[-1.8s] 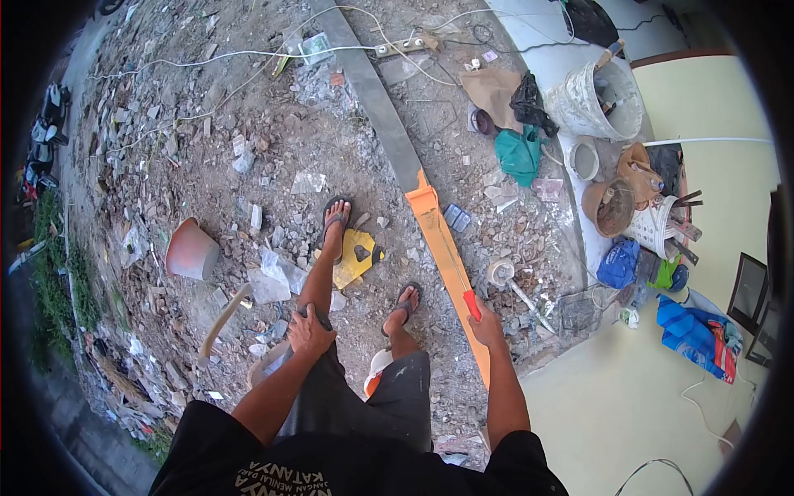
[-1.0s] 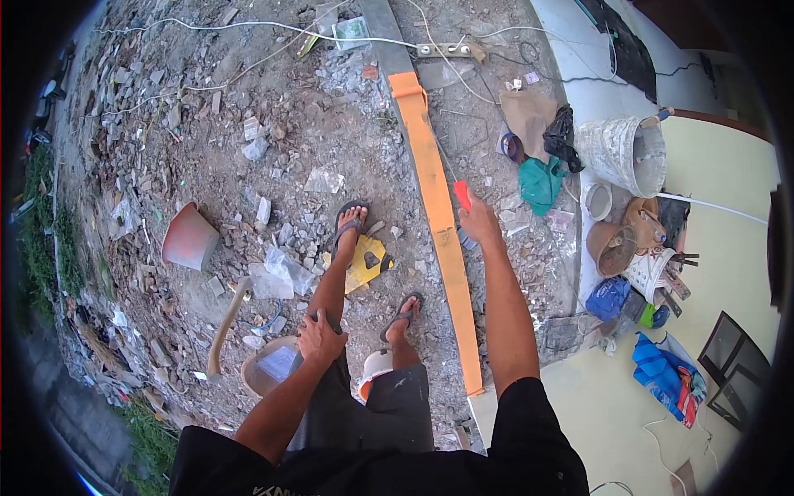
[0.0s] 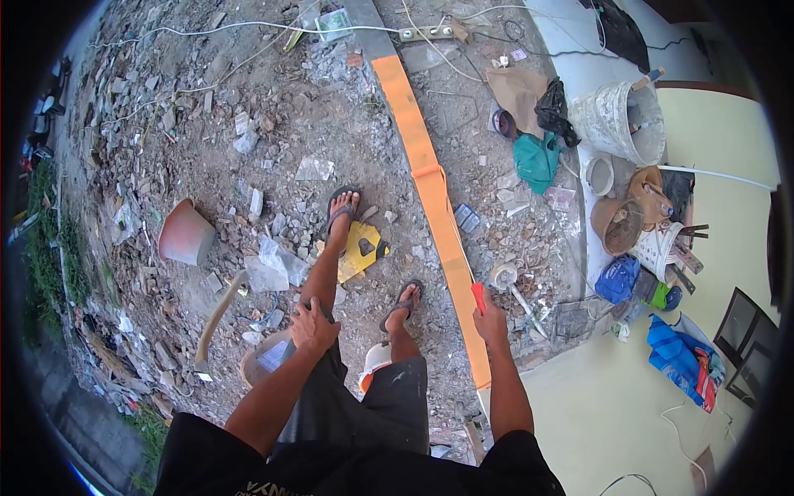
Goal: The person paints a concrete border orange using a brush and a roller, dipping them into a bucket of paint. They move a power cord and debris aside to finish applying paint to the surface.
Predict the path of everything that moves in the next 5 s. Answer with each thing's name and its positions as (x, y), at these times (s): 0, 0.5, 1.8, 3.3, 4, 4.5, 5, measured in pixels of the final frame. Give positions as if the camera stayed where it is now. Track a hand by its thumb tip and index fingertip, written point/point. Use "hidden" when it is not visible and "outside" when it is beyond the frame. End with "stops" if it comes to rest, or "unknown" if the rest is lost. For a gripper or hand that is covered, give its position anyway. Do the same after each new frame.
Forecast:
long paint roller with red handle: (458, 236) (395, 82) (469, 255) (449, 193) (496, 391) (503, 376) (472, 236)
left hand: (336, 326)/(313, 301) (323, 315)/(300, 292) (341, 328)/(316, 304) (329, 314)/(310, 283) (351, 334)/(337, 302) (345, 332)/(331, 299) (335, 322)/(314, 290)
right hand: (478, 311)/(487, 287) (420, 137)/(429, 117) (489, 325)/(496, 303) (465, 269)/(475, 247) (496, 435)/(502, 421) (509, 421)/(516, 406) (494, 306)/(500, 284)

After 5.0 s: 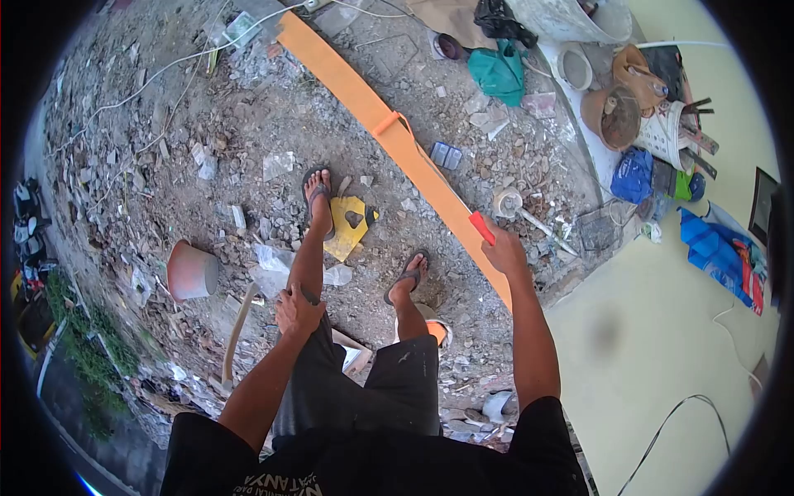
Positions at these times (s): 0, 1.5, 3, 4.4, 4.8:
long paint roller with red handle: (438, 174) (418, 168) (383, 39) (357, 43) (350, 22)
green and white plastic packet: (241, 30) (241, 30) (241, 30) (227, 25) (166, 104)
thin cream power cord: (184, 93) (184, 93) (235, 17) (220, 25) (201, 84)
left hand: (323, 307)/(295, 283) (305, 291)/(279, 272) (229, 21)/(217, 12) (208, 26)/(209, 25) (151, 103)/(156, 105)
right hand: (487, 241)/(487, 215) (470, 240)/(470, 212) (313, 120)/(321, 113) (312, 118)/(319, 114) (314, 100)/(318, 97)

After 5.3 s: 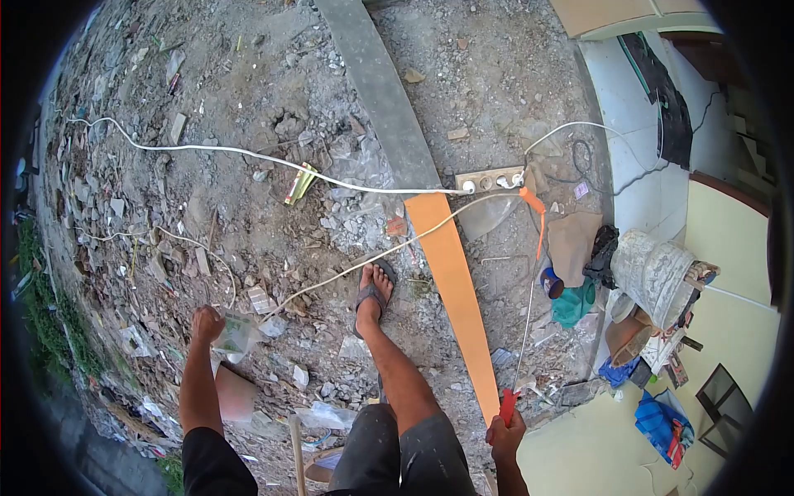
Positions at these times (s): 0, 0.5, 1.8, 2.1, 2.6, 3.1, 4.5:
long paint roller with red handle: (531, 298) (550, 308) (530, 287) (525, 287) (484, 299) (468, 279) (413, 80)
green and white plastic packet: (236, 332) (227, 266) stops
thin cream power cord: (292, 298) (347, 263) (268, 280) stops
thick white power cord: (254, 154) (254, 154) (254, 154) (278, 182) (289, 220) (166, 159) (166, 159)
left hand: (221, 318)/(217, 320) (354, 278)/(348, 250) (326, 236)/(322, 205) (369, 222)/(366, 216) (400, 278)/(404, 271) (380, 285)/(380, 258) (239, 439)/(186, 367)
right hand: (496, 418)/(498, 410) (494, 422)/(498, 418) (489, 431)/(494, 420) (488, 432)/(494, 422) (494, 426)/(503, 413) (497, 388)/(511, 358) (446, 205)/(466, 159)

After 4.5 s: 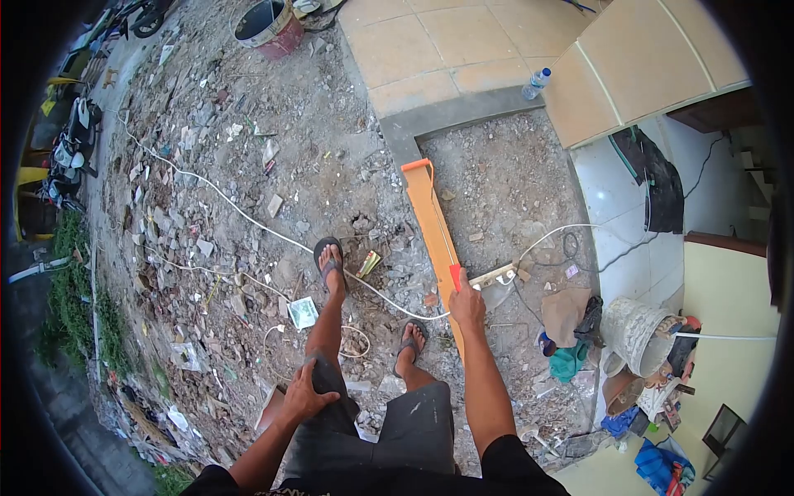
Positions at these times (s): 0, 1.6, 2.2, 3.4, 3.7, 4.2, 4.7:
long paint roller with red handle: (443, 227) (452, 254) (445, 228) (428, 240) (409, 178) (430, 236) (456, 221)
left hand: (339, 394)/(311, 358) (291, 270)/(286, 271) (329, 272)/(327, 272) (305, 276)/(297, 270) (305, 312)/(297, 291) (320, 225)/(318, 202) (388, 140)/(399, 122)
right hand: (455, 291)/(466, 268) (411, 325)/(420, 318) (410, 317)/(424, 299) (439, 325)/(450, 304) (415, 251)/(428, 229) (416, 322)/(436, 303) (410, 293)/(434, 284)

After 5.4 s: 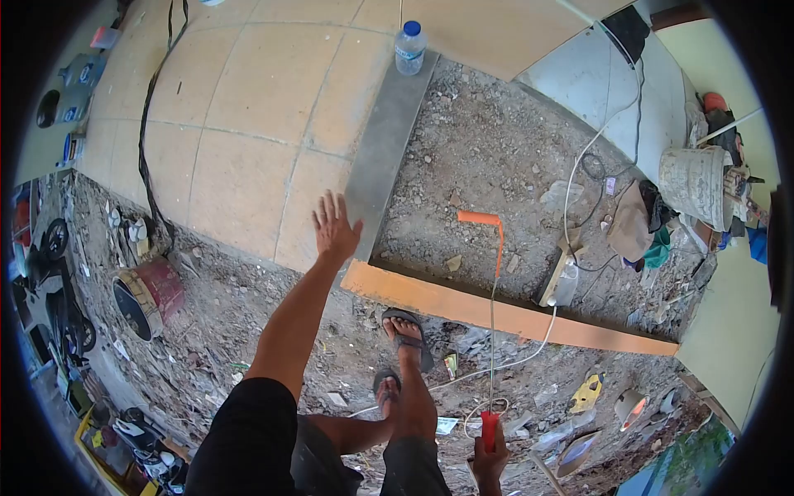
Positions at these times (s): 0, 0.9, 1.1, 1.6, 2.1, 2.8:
long paint roller with red handle: (493, 325) (373, 254) (363, 206) (343, 218) (324, 404) outside
water bottle with blue cap: (409, 50) (295, 64) (275, 64) (265, 73) (256, 78) (256, 78)
left hand: (359, 221)/(338, 195) (293, 54)/(292, 44) (277, 58)/(275, 47) (249, 69)/(248, 51) (176, 297)/(173, 281) outside/(331, 495)
right hand: (479, 440)/(499, 420) (325, 392)/(356, 376) (310, 330)/(337, 309) (287, 336)/(319, 312) (283, 478)/(307, 466) outside

